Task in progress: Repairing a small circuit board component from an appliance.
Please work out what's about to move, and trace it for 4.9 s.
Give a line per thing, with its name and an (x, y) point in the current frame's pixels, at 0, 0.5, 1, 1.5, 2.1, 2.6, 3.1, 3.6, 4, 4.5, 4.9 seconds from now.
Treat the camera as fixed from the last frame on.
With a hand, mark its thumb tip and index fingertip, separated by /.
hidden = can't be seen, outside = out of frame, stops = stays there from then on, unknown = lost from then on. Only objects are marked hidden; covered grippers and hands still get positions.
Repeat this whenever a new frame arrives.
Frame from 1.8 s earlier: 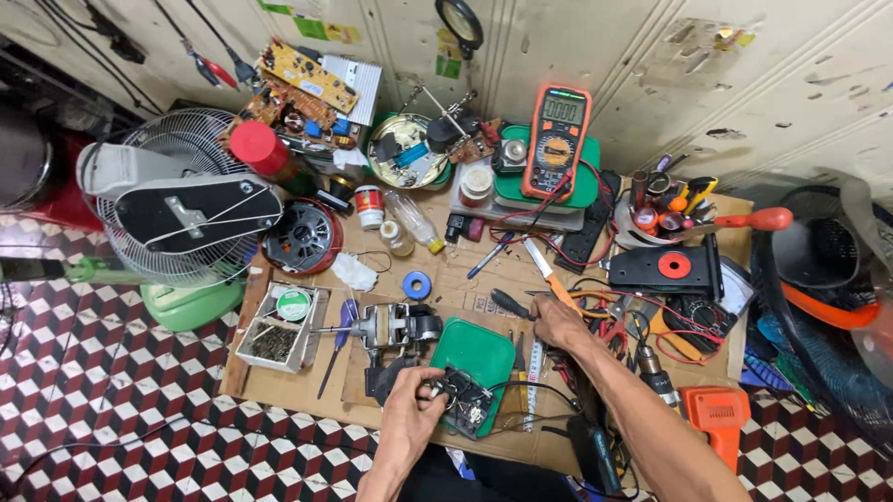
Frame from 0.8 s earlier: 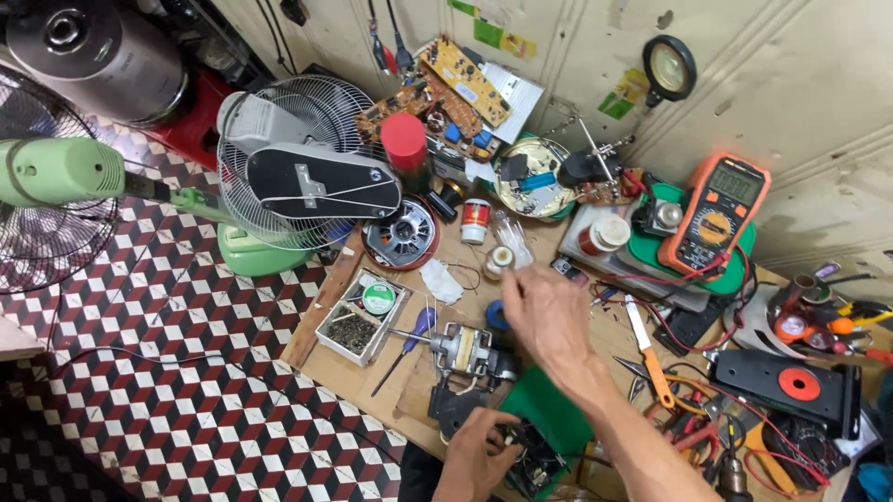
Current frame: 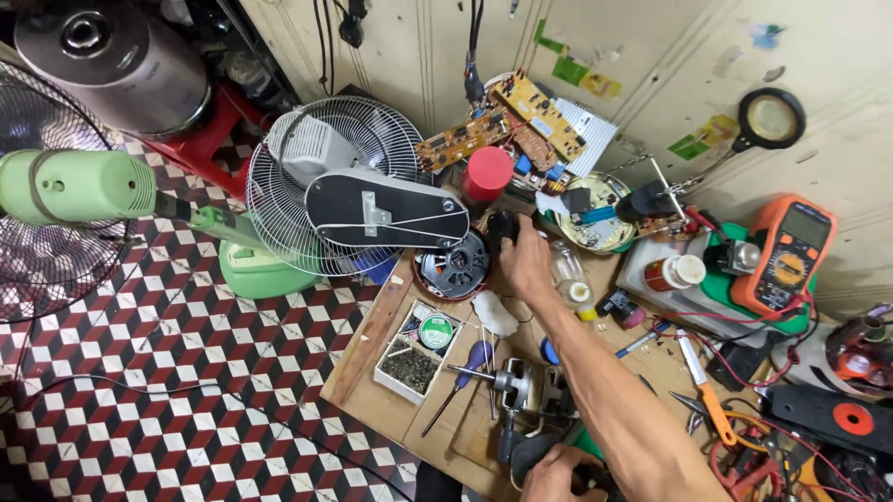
black headlamp with gold rim: (500, 230) (654, 433) outside outside outside outside outside outside outside outside outside
small black circuit board assembly with wires: (593, 482) outside outside outside outside outside outside outside outside outside outside
left hand: (600, 495)/(594, 464) (589, 496)/(586, 463) outside/(612, 494) outside/(622, 498) outside outside outside/(616, 498) outside/(612, 494) outside/(616, 499) outside outside
right hand: (508, 245)/(518, 214) (735, 497)/(681, 451) outside outside outside outside outside outside outside outside outside

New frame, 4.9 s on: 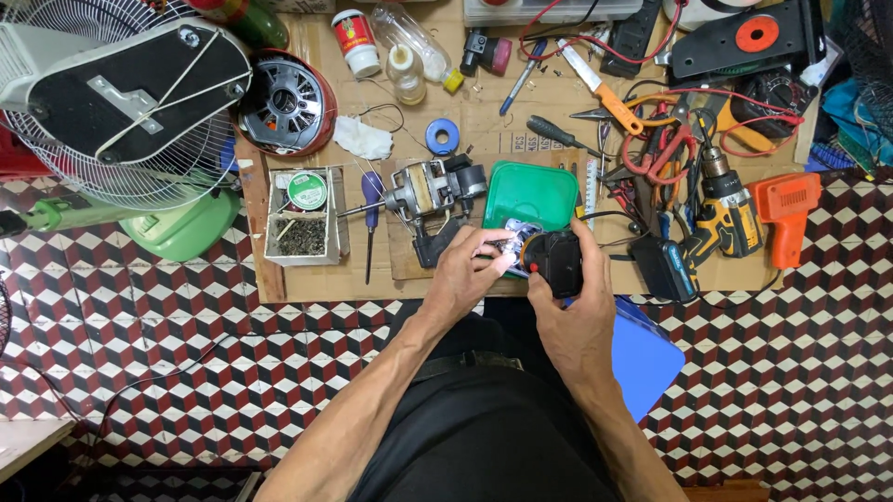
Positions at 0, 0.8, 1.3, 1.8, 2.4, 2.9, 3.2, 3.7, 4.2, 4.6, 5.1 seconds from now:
black headlamp with gold rim: (553, 261) (552, 261) (558, 261) (555, 261) (552, 261) (579, 179) (528, 172) (515, 186) (517, 199) (536, 198) (536, 198)
right hand: (533, 276)/(576, 221) (532, 276)/(574, 221) (538, 277)/(583, 222) (537, 277)/(581, 221) (533, 278)/(575, 221) (560, 190)/(603, 141) (518, 191)/(529, 134) (517, 183)/(516, 163) (527, 200)/(541, 168) (576, 140)/(574, 135) (585, 147)/(582, 147)

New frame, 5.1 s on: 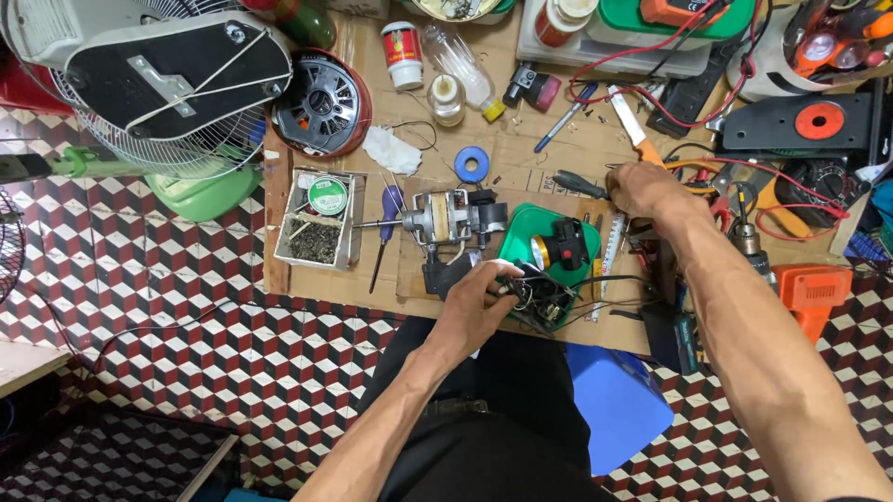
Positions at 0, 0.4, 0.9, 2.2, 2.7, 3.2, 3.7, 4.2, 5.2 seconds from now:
screwdriver with dark grey-green handle: (586, 187) (593, 181) (681, 310) (566, 387) (570, 391) (564, 395) (557, 401) (540, 403) (550, 388)
left hand: (517, 301)/(518, 275) (534, 306)/(518, 274) (524, 311)/(517, 281) (515, 306)/(515, 281) stops
right hand: (619, 194)/(617, 192) (616, 205)/(616, 190) (601, 269)/(607, 266) (525, 324)/(533, 317) (527, 324)/(530, 312) (525, 325)/(530, 310) (522, 330)/(525, 316) (515, 326)/(522, 319) (520, 317)/(525, 311)

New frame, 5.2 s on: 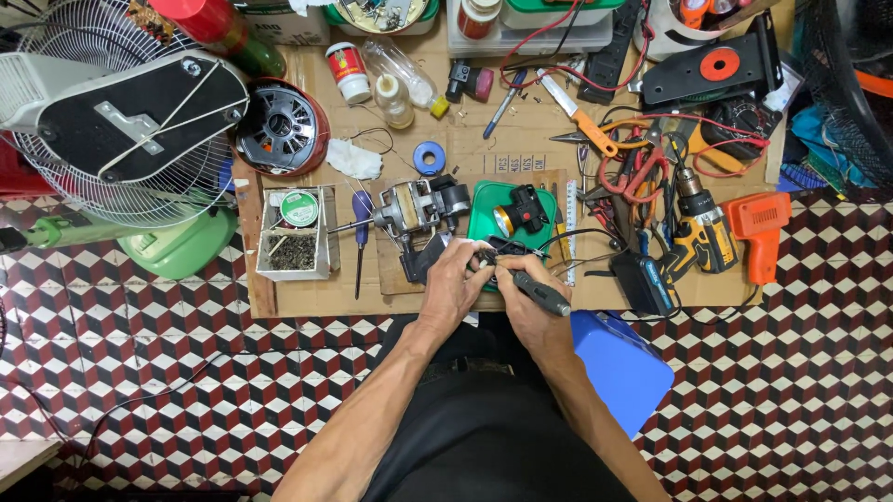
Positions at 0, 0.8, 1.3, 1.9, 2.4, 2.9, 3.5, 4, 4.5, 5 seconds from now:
screwdriver with dark grey-green handle: (533, 287) (573, 269) (524, 222) (519, 224) (521, 222) (511, 219) (519, 220) (514, 215) (505, 210) (514, 208)
left hand: (490, 268)/(488, 243) (496, 269)/(485, 243) (493, 271)/(482, 243) (500, 263)/(490, 240) (487, 251)/(491, 239) (489, 255)/(490, 243) (508, 274)/(484, 239) (503, 262)/(483, 231) (493, 250)/(470, 229) (493, 243)/(492, 235)
right hand: (500, 268)/(503, 262) (533, 259)/(530, 246) (509, 248)/(505, 240) (505, 247)/(506, 248) (506, 246)/(508, 248) (505, 237)/(510, 248) (509, 241)/(510, 246) (506, 235)/(505, 241) (497, 233)/(498, 238) (509, 231)/(506, 236)

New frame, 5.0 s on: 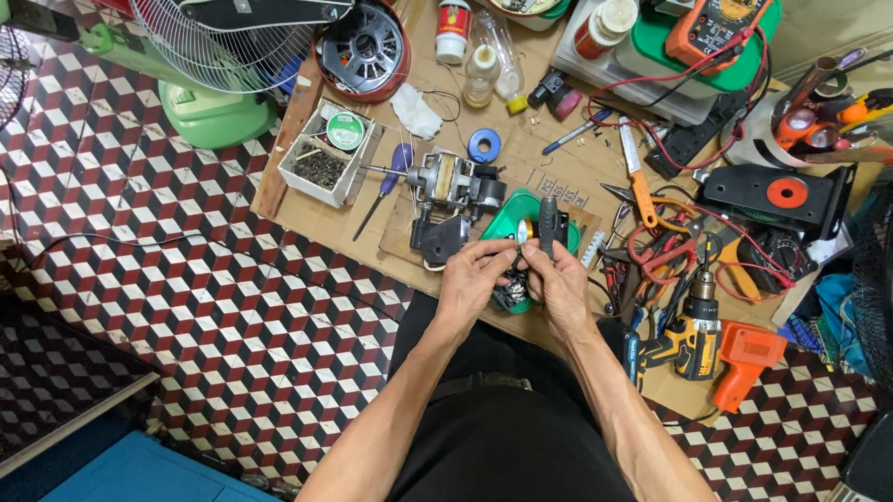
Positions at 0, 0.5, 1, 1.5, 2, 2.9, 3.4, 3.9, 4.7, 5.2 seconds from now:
black headlamp with gold rim: (546, 230) (546, 230) (557, 229) (596, 185) (590, 163) stops
screwdriver with dark grey-green handle: (547, 230) (555, 228) (626, 188) stops
left hand: (511, 253)/(513, 246) (509, 249)/(504, 242) (526, 249)/(523, 244) (525, 252)/(526, 245) (525, 272)/(528, 221) (533, 272)/(524, 244) (528, 266)/(521, 254) stops
right hand: (532, 250)/(526, 253) (546, 245)/(537, 246) (560, 253)/(577, 207) (589, 194)/(610, 174) (536, 264)/(535, 267) (534, 253)/(536, 266) (536, 249)/(538, 262) (578, 265)/(569, 276) (539, 251)/(538, 257) (538, 249)/(541, 257)

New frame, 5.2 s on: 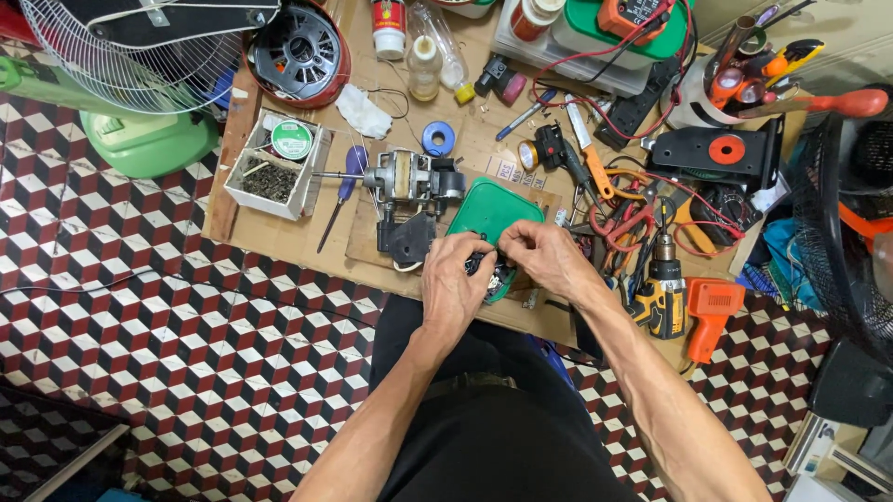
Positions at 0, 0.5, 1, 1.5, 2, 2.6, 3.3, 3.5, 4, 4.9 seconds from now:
orange-handled needle-nose pliers: hidden hidden hidden hidden hidden hidden hidden (610, 182) (527, 266) (523, 257)
yellow-handled cutting pliers: (547, 252) (547, 252) (547, 252) (547, 252) (547, 252) (561, 221) (543, 219) stops
right hand: (504, 244)/(508, 251) (570, 269)/(564, 276) (613, 254)/(628, 251) (656, 294)/(661, 278) (567, 270)/(562, 256) (568, 240)/(571, 239) (600, 189)/(601, 174) (626, 168)/(642, 176) (539, 285)/(537, 266) (530, 273)/(534, 266)

